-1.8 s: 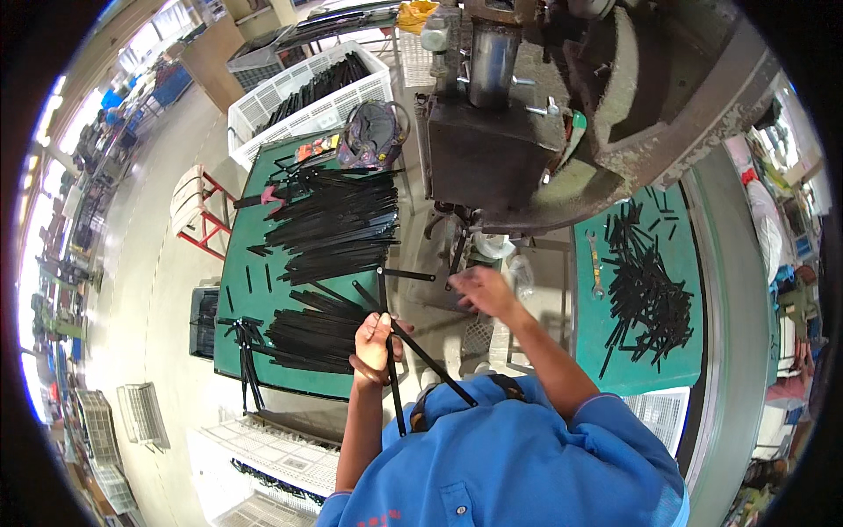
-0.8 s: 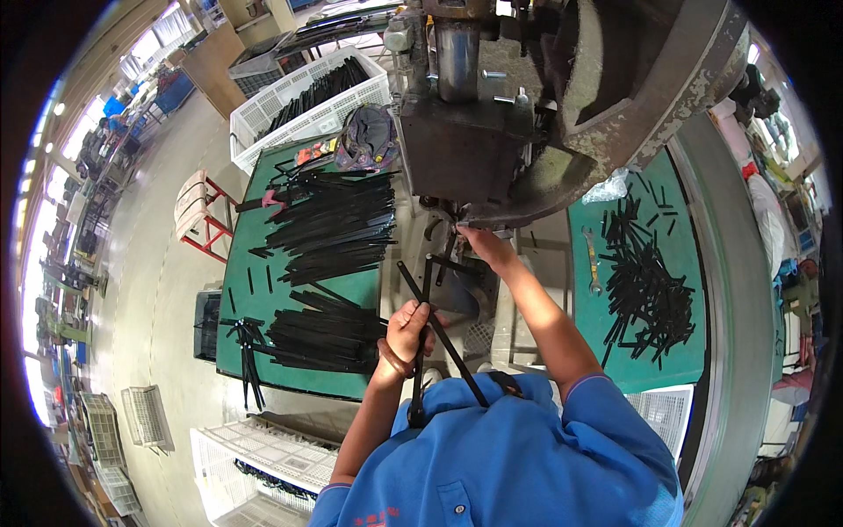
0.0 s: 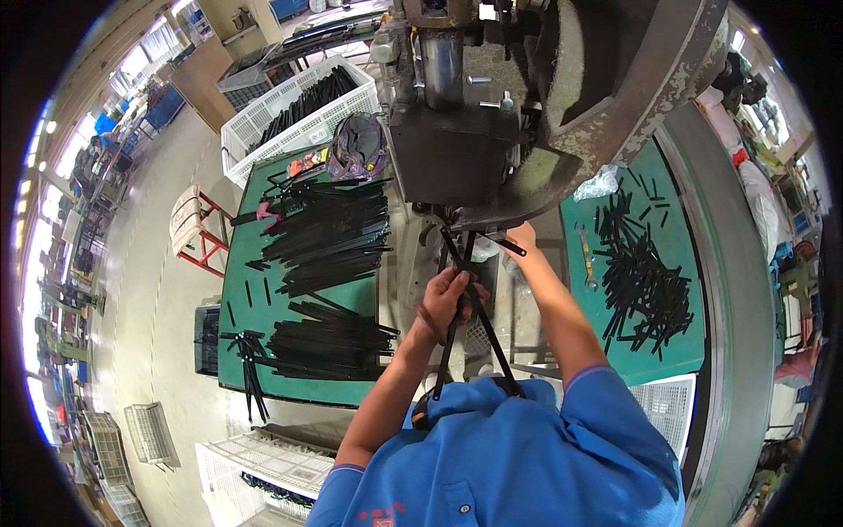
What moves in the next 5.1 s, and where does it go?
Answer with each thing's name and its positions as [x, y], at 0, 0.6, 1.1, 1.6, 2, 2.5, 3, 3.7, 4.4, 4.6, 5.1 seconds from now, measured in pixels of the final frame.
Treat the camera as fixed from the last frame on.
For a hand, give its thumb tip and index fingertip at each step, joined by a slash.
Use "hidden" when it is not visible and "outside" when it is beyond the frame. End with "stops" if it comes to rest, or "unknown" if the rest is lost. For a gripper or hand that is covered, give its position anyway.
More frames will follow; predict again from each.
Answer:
long black metal strip pair: [462, 287] [461, 292] [459, 295] [369, 327] [245, 374] [244, 370] hidden hidden hidden hidden hidden
long black metal strip pair: hidden hidden hidden hidden hidden [352, 310] [406, 296] [450, 286] [445, 285] stops
short black metal strip: [438, 258] [434, 260] [434, 259] [348, 291] hidden hidden hidden hidden hidden hidden hidden
left hand: [466, 273]/[472, 281] [467, 280]/[476, 285] [469, 276]/[477, 283] [381, 317]/[372, 315] [251, 370]/[243, 366] [271, 346]/[259, 340] [407, 305]/[419, 299] [452, 265]/[464, 260] [444, 260]/[451, 264] stops
right hand: [494, 220]/[499, 223] [482, 333]/[470, 335] [484, 327]/[470, 332] [414, 351]/[415, 346] [394, 334]/[400, 321] [397, 330]/[399, 334] [486, 239]/[493, 240] [487, 220]/[492, 202] [462, 238]/[464, 234] [451, 235]/[454, 240] [456, 228]/[453, 234]

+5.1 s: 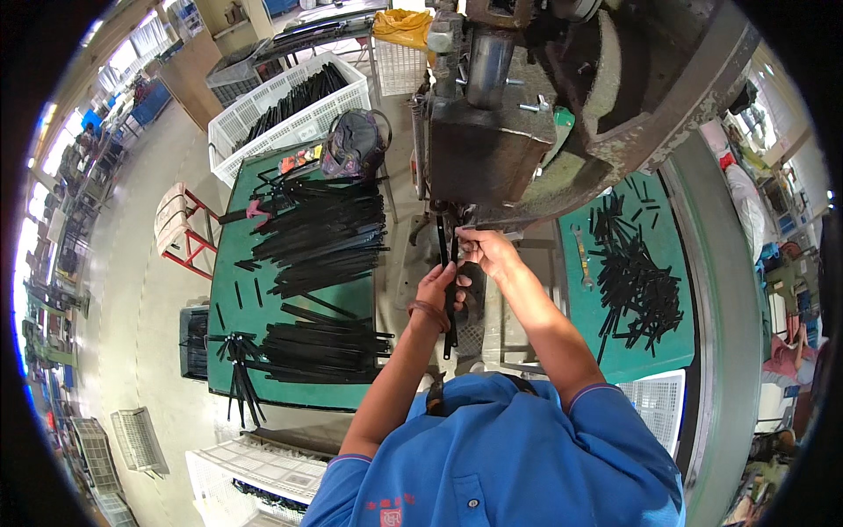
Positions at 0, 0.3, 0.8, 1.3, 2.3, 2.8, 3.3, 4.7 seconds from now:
left hand: [451, 263]/[459, 266] [452, 262]/[459, 264] [444, 287]/[454, 290] [444, 289]/[461, 298] [466, 311]/[470, 305] [434, 289]/[442, 295] [440, 285]/[448, 292] [447, 274]/[454, 279]
right hand: [460, 227]/[458, 234] [465, 230]/[464, 234] [453, 265]/[455, 264] [452, 278]/[451, 278] [464, 261]/[468, 264] [466, 289]/[473, 292] [470, 285]/[476, 288] [455, 228]/[457, 234]

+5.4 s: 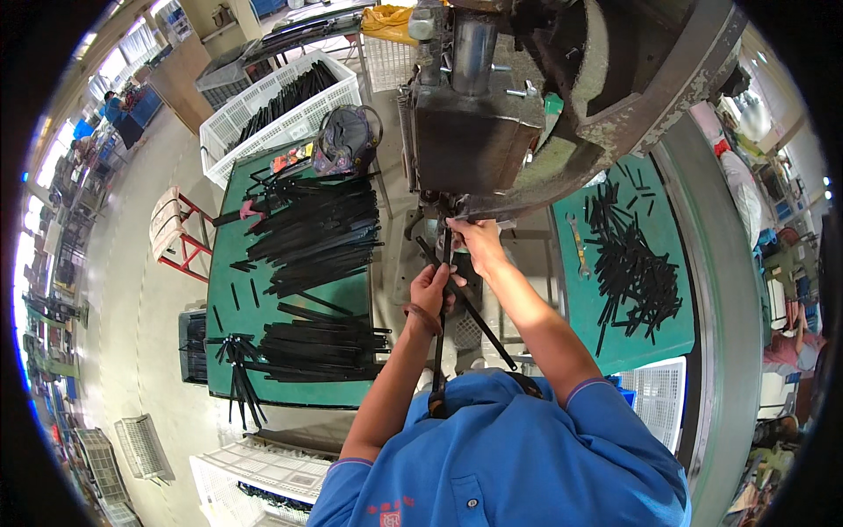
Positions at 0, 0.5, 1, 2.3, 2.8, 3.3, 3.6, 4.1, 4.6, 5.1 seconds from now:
long black metal strip pair: [444, 287] [439, 295] [437, 302] [443, 300] [446, 285] [445, 291] [447, 288] [421, 295] [373, 332] [387, 335]
short black metal strip: hidden hidden hidden [541, 282] [459, 242] [461, 253] [467, 249] [448, 234] [376, 273] [389, 273]
short black metal strip: hidden hidden hidden [545, 285] [519, 282] [490, 279] [504, 286] [485, 271] [441, 253] [435, 254]
left hand: [444, 265]/[452, 269] [434, 272]/[441, 273] [423, 272]/[429, 271] [436, 275]/[442, 279] [443, 273]/[451, 276] [446, 271]/[453, 276] [447, 268]/[453, 274] [418, 273]/[426, 278] [362, 313]/[370, 317] [375, 316]/[383, 323]
right hand: [450, 220]/[453, 220] [564, 300]/[567, 306] [595, 341]/[598, 337] [543, 285]/[549, 285] [463, 252]/[467, 251] [485, 274]/[491, 276] [499, 279]/[505, 283] [480, 261]/[489, 265] [449, 255]/[454, 256] [451, 218]/[455, 223]

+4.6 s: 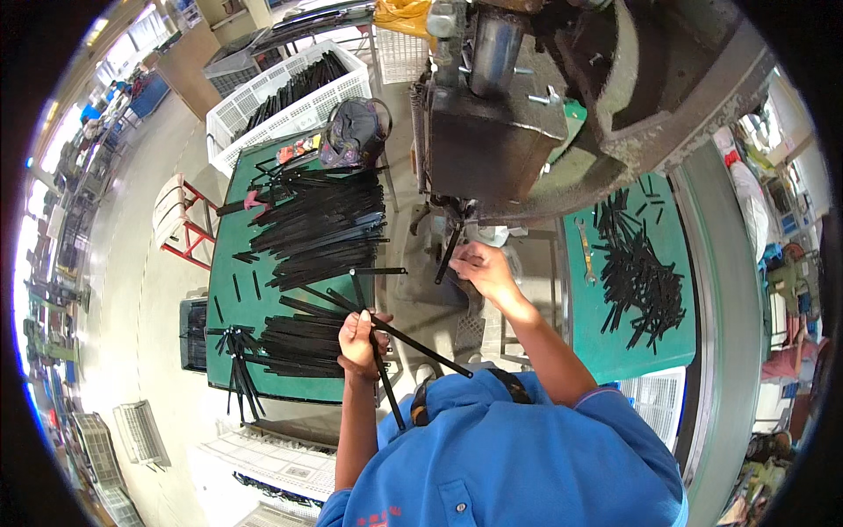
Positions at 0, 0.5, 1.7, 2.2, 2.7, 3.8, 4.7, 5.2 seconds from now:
long black metal strip pair: [375, 332] [390, 336] [470, 292] [474, 291] [338, 358] [244, 375] hidden hidden
long black metal strip pair: hidden hidden hidden hidden hidden hidden [444, 323] [449, 275]
short black metal strip: [381, 271] [394, 273] [506, 248] [510, 237] hidden hidden hidden hidden
left hand: [365, 312]/[373, 316] [378, 316]/[386, 324] [475, 287]/[484, 289] [477, 282]/[487, 285] [344, 353]/[345, 355] [252, 378]/[255, 378] [427, 335]/[432, 320] [454, 255]/[465, 260]
right hand: [455, 257]/[460, 258] [459, 219]/[463, 224] [487, 314]/[497, 321] [489, 311]/[500, 318] [421, 333]/[423, 333] [375, 308]/[376, 302] [500, 308]/[499, 308] [523, 269]/[529, 268]

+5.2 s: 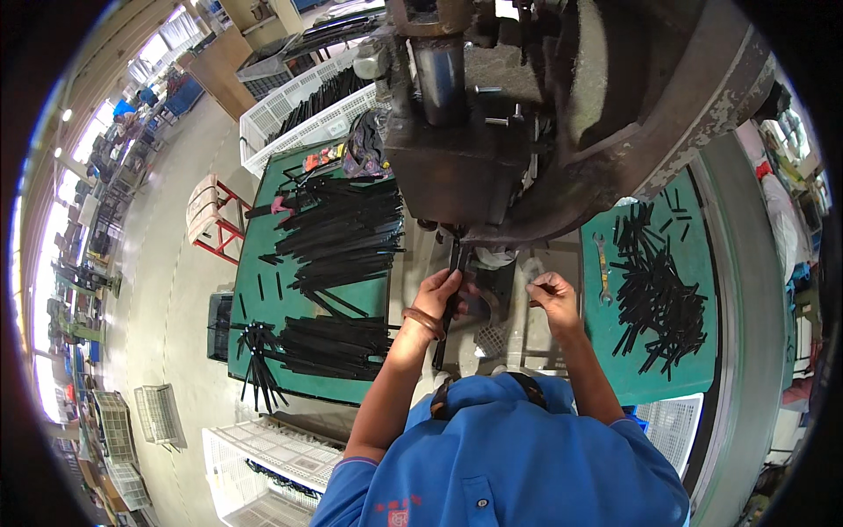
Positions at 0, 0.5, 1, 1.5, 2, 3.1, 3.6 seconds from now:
long black metal strip pair: [452, 290] [454, 295] [460, 295] [460, 287] [459, 295] [453, 300] [451, 308]
left hand: [457, 271]/[469, 276] [462, 273]/[471, 277] [465, 278]/[470, 279] [446, 306]/[454, 307] [442, 306]/[450, 306] [446, 284]/[452, 290] [447, 285]/[451, 297]
right hand: [529, 287]/[536, 286] [466, 251]/[473, 251] [481, 250]/[482, 255] [463, 255]/[467, 257] [467, 270]/[469, 276] [463, 316]/[468, 316] [487, 233]/[487, 225]

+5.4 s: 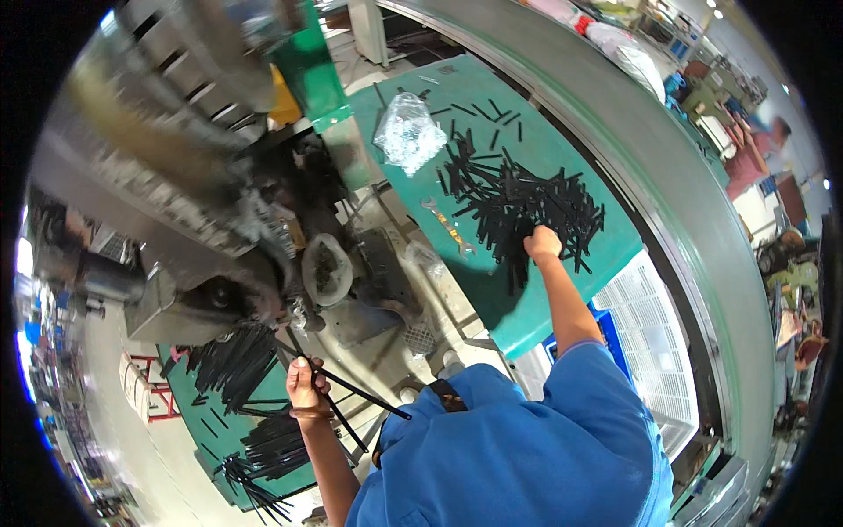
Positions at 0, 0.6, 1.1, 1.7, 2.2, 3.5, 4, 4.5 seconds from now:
long black metal strip pair: [323, 381] [319, 361] [318, 358] [319, 361] [291, 406] [309, 418] [312, 391] [327, 352]
short black metal strip: hidden [306, 319] [319, 326] [310, 306] [264, 345] [288, 359] [305, 332] [330, 290]
short black metal strip: hidden hidden hidden [398, 341] [310, 329] [284, 334] stops
left hand: [299, 361]/[305, 361] [310, 352]/[317, 352] [311, 349]/[319, 350] [308, 347]/[317, 346] [276, 392]/[286, 398] [298, 410]/[308, 415] [304, 381]/[312, 383] [319, 339]/[328, 341]
right hand: [531, 239]/[535, 239] [314, 321]/[323, 324] [345, 331]/[348, 338] [400, 328]/[397, 336] [304, 321]/[312, 322] [306, 279]/[308, 272] [301, 286]/[307, 294] [362, 374]/[359, 382]

